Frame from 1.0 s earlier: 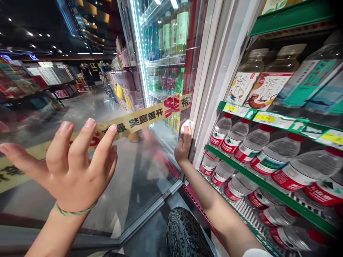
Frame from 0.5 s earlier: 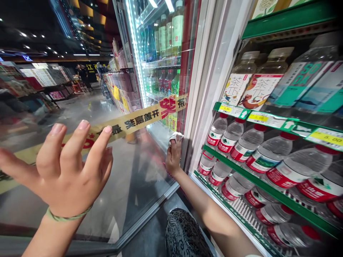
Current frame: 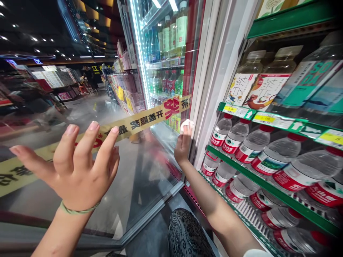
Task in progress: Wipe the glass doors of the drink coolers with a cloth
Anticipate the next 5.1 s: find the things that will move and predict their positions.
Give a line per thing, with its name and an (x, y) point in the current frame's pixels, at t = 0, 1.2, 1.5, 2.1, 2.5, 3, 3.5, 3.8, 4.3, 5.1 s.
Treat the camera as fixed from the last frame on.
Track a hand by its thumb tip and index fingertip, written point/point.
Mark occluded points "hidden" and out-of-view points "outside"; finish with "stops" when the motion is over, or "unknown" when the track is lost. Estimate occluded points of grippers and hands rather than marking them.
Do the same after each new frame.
white cloth: (187, 127) (158, 131) (155, 125) (151, 120) (153, 128) (165, 112) (149, 114) (145, 112) (173, 102) (169, 123)
glass cooler door with yellow banner: (113, 132) (107, 136) (106, 134) (107, 134) (107, 134) (107, 134) (105, 136) (105, 135) (107, 135) (110, 134)
right hand: (177, 141)/(179, 130) (159, 142)/(151, 132) (155, 137)/(147, 127) (152, 134)/(142, 124) (154, 134)/(141, 126) (159, 133)/(150, 123) (146, 125)/(135, 117) (143, 123)/(131, 113) (168, 120)/(161, 105) (168, 136)/(164, 125)

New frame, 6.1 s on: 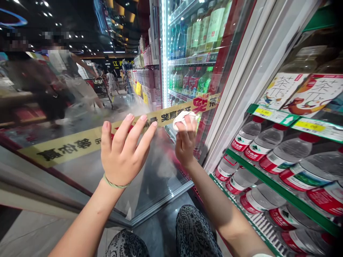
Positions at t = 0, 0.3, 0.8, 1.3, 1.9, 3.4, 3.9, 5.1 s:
white cloth: (184, 119) (177, 124) (176, 129) (180, 127) (175, 113) (154, 88) (139, 86) (65, 43)
glass cooler door with yellow banner: (144, 124) (143, 123) (143, 123) (143, 124) (144, 123) (138, 126) (134, 128) (130, 127)
left hand: (149, 141)/(159, 127) (148, 140)/(160, 127) (148, 139)/(158, 125) (151, 141)/(157, 126) (142, 139)/(150, 126) (101, 152)/(102, 141) (95, 156)/(95, 145) (88, 164)/(93, 151)
right hand: (179, 136)/(173, 125) (174, 139)/(167, 130) (173, 139)/(165, 129) (174, 145)/(167, 136) (171, 133)/(162, 123) (154, 116)/(137, 101) (141, 117)/(111, 100) (104, 99)/(30, 72)

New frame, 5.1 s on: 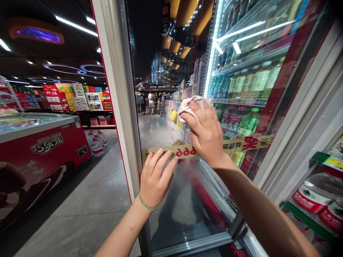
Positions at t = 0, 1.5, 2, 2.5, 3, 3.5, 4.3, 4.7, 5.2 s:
white cloth: (193, 108) (160, 108) (160, 118) (158, 137) (176, 127) (205, 129) (193, 155) (200, 152) (192, 164)
glass cooler door with yellow banner: (202, 149) (197, 150) (196, 150) (195, 149) (202, 149) (203, 150) (200, 151) (201, 151) (205, 151)
left hand: (168, 167)/(177, 159) (164, 173)/(174, 164) (164, 177)/(174, 169) (163, 179)/(173, 170) (163, 180)/(171, 171) (164, 180)/(173, 171) (166, 183)/(175, 174) (167, 185)/(176, 177) (166, 186)/(175, 178)
right hand: (194, 130)/(179, 118) (167, 126)/(148, 121) (162, 134)/(145, 130) (167, 142)/(150, 140) (183, 140)/(167, 136) (198, 145)/(186, 141) (194, 161)/(186, 159) (197, 165)/(189, 162) (191, 167)/(182, 165)

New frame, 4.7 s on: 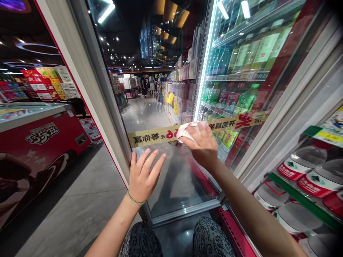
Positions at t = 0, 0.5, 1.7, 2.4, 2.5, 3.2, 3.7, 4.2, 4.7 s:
white cloth: (191, 131) (182, 143) (157, 135) (154, 138) (148, 149) (150, 159) (152, 158) (166, 155) (174, 159)
left hand: (157, 164)/(165, 156) (156, 165)/(164, 158) (145, 185)/(151, 183) (135, 187)/(136, 184) (135, 186)/(134, 183) (135, 185)/(135, 182) (139, 190)/(139, 185) (136, 187)/(144, 187) (147, 184)/(154, 176)
right hand: (187, 145)/(179, 142) (181, 147)/(172, 145) (154, 145)/(138, 142) (151, 155)/(137, 152) (151, 158)/(138, 157) (151, 168)/(141, 167) (152, 171)/(144, 169) (161, 165)/(154, 163) (175, 164)/(168, 163)

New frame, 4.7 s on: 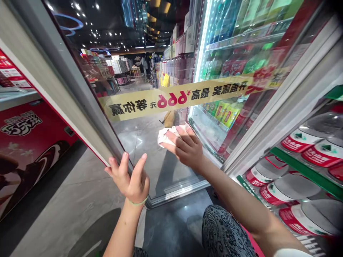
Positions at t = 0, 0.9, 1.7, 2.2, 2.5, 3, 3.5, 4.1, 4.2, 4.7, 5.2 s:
white cloth: (170, 136) (209, 130) (252, 126) (236, 139) (230, 150) (233, 161) (232, 160) (226, 169) (223, 167) (228, 166) (222, 169)
glass cooler door with yellow banner: (196, 94) (191, 97) (188, 96) (191, 105) (192, 111) (208, 114) (210, 119) (210, 128) (209, 129) (201, 129) (203, 131)
left hand: (139, 166)/(146, 156) (184, 150)/(193, 141) (185, 149)/(200, 140) unknown
right hand: (171, 143)/(163, 141) (208, 140)/(201, 133) (230, 139)/(237, 126) (226, 147)/(235, 137) (223, 156)/(230, 147) (225, 162)/(231, 155) (224, 165)/(228, 158) (222, 169)/(226, 164) (221, 169)/(225, 164) (219, 168)/(224, 161) (218, 171)/(221, 165)

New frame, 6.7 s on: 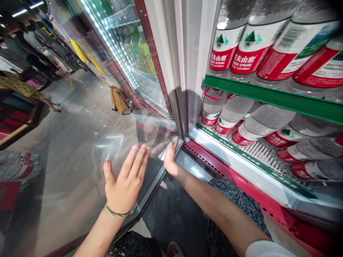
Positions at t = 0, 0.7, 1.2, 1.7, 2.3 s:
white cloth: hidden (147, 135) (135, 131) (121, 139) (97, 156)
glass cooler door with yellow banner: (78, 111) outside outside outside outside
left hand: (142, 166)/(154, 152) (136, 177)/(144, 173) (112, 172)/(112, 164) (104, 177)/(83, 177) (94, 190)/(65, 195)

